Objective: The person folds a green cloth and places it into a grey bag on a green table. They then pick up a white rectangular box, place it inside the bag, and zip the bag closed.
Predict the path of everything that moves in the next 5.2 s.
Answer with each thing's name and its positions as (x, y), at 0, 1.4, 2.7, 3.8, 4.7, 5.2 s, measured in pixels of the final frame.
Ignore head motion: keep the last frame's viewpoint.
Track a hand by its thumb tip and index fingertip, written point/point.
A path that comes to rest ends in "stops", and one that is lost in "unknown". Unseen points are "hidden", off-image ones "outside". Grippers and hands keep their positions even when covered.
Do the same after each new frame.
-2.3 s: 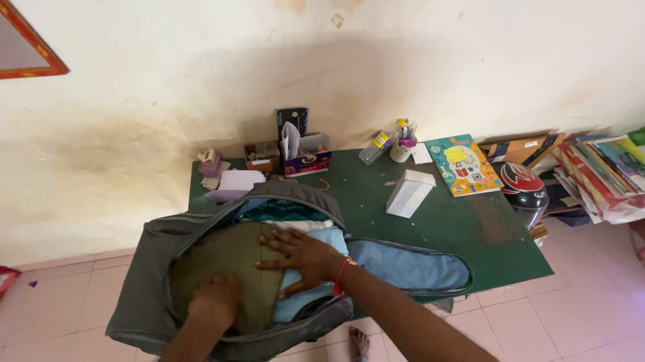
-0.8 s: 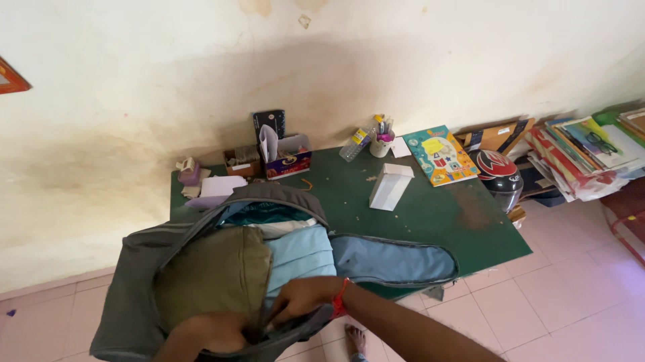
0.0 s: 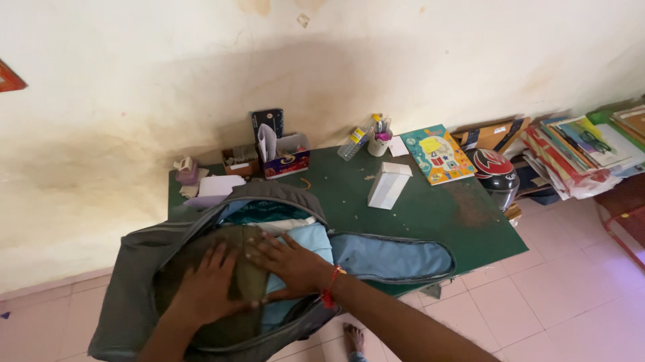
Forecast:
olive green cloth: (215, 282) (217, 288) (218, 296) (228, 261) stops
left hand: (253, 307)/(235, 249) (245, 324)/(225, 252) (251, 276)/(213, 236) (298, 253)/(293, 229) (377, 236)/(375, 206) (397, 204)/(396, 176)
right hand: (264, 302)/(248, 255) (273, 305)/(256, 255) (251, 288)/(245, 241) (324, 268)/(330, 239) (392, 239)/(414, 210) (408, 210)/(425, 179)

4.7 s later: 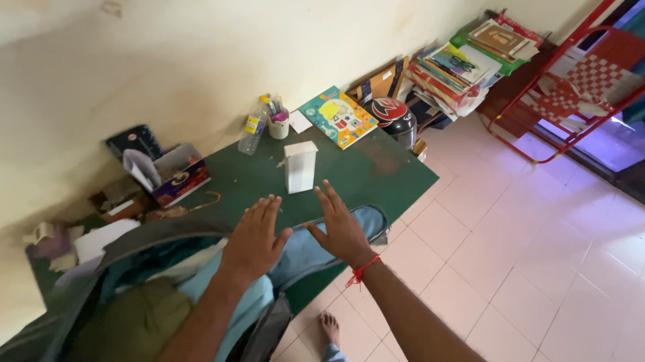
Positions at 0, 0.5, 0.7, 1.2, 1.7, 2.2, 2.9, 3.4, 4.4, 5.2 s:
white rectangular box: (300, 167) (300, 167) (300, 167) (299, 170) (300, 177) (298, 177) (269, 185) (237, 210) (197, 236) (209, 230)
left hand: (289, 230)/(276, 199) (303, 185)/(292, 157) (304, 181)/(293, 147) (303, 175)/(293, 136) (297, 179)/(296, 156) (295, 179)/(292, 153) (243, 187)/(234, 177) (193, 218)/(200, 211) (142, 275)/(123, 239) (105, 238)/(155, 229)
right hand: (306, 226)/(318, 188) (316, 188)/(321, 150) (314, 179)/(316, 140) (304, 177)/(302, 141) (309, 173)/(301, 149) (307, 173)/(298, 147) (301, 183)/(306, 162) (280, 195)/(278, 189) (265, 212)/(255, 218) (268, 208)/(259, 211)

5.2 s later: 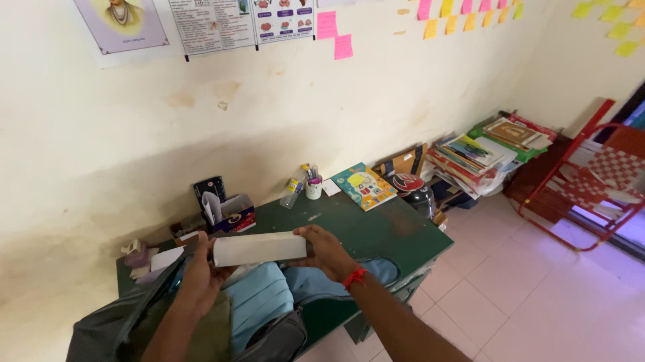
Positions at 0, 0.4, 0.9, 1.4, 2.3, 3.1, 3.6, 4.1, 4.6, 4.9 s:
left hand: (201, 235)/(227, 239) (221, 243)/(221, 232) (227, 252)/(225, 236) (227, 254)/(217, 236) (226, 260)/(215, 240) (208, 268)/(216, 248) (215, 255)/(216, 255) (217, 258)/(215, 248) (214, 268)/(209, 250) (199, 256)/(210, 251)
right hand: (303, 229)/(296, 233) (307, 232)/(305, 227) (306, 246)/(301, 232) (303, 244)/(302, 225) (311, 221)/(303, 232) (304, 227)/(300, 233) (303, 236)/(308, 227) (303, 242)/(301, 234) (307, 224)/(299, 231) (305, 221)/(298, 236)

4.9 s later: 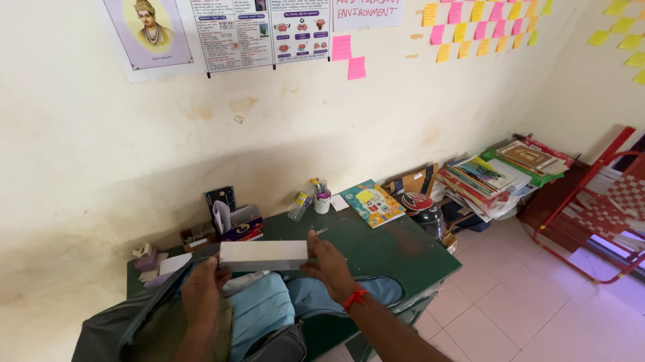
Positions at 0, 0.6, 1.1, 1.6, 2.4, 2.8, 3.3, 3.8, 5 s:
white rectangular box: (264, 255) (260, 261) (249, 267) (232, 295) (233, 308) (223, 322) (214, 336) (221, 357) outside
left hand: (210, 261)/(219, 257) (216, 260)/(215, 272) (204, 272)/(201, 276) (188, 297)/(183, 303) (189, 308)/(180, 293) (178, 324)/(176, 309) (170, 339)/(166, 325) (178, 361)/(172, 350) outside
right hand: (314, 233)/(306, 248) (301, 249)/(304, 255) (291, 257)/(296, 248) (272, 279)/(280, 271) (270, 289)/(269, 277) (262, 297)/(259, 289) (251, 310)/(250, 303) (256, 326)/(256, 320) (251, 346)/(249, 341)

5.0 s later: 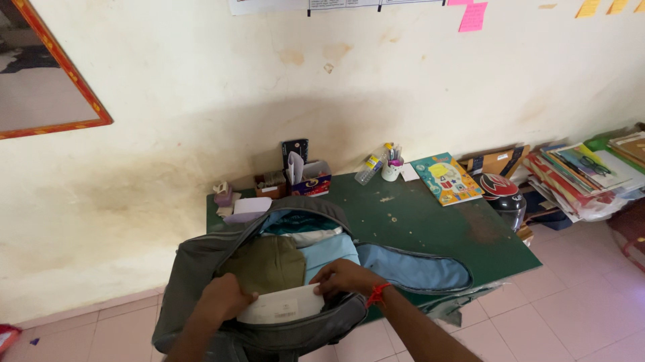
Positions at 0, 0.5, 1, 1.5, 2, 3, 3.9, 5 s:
white rectangular box: (281, 306) (285, 305) (287, 308) (291, 310) (294, 311) (297, 315) (294, 319) (269, 316)
left hand: (255, 298)/(233, 302) (258, 295)/(259, 292) (258, 301)/(261, 298) (270, 307)/(273, 299) (280, 311)/(281, 300) (283, 315)/(284, 303) (275, 322)/(284, 305) (366, 267)/(364, 251)
right hand: (318, 291)/(314, 286) (322, 293)/(318, 286) (321, 298)/(314, 291) (320, 305)/(314, 296) (314, 305)/(305, 294) (315, 306)/(306, 293) (315, 312)/(307, 295) (395, 271)/(397, 283)

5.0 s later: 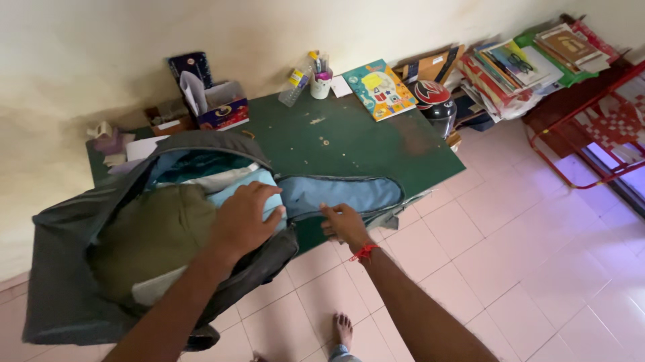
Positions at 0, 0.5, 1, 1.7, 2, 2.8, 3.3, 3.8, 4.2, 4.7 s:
grey bag with blue lining: (156, 246) (156, 246) (164, 238) (172, 226) (177, 225) (159, 241) (156, 249) (146, 257) (143, 264) (142, 267)
left hand: (282, 210)/(279, 192) (316, 226)/(309, 188) (298, 224)/(303, 212) (316, 210)/(314, 202) (329, 193)/(335, 178) (322, 162)/(327, 143) (296, 160)/(301, 143) (275, 171)/(271, 149) (248, 181)/(224, 152) (190, 189)/(167, 172)
right hand: (322, 205)/(327, 215) (334, 199)/(343, 204) (348, 197)/(353, 201) (368, 173)/(372, 165) (368, 161)/(367, 154) (335, 158)/(326, 154) (307, 165)/(300, 154) (285, 179)/(281, 162) (259, 190)/(257, 170) (223, 213)/(222, 184)

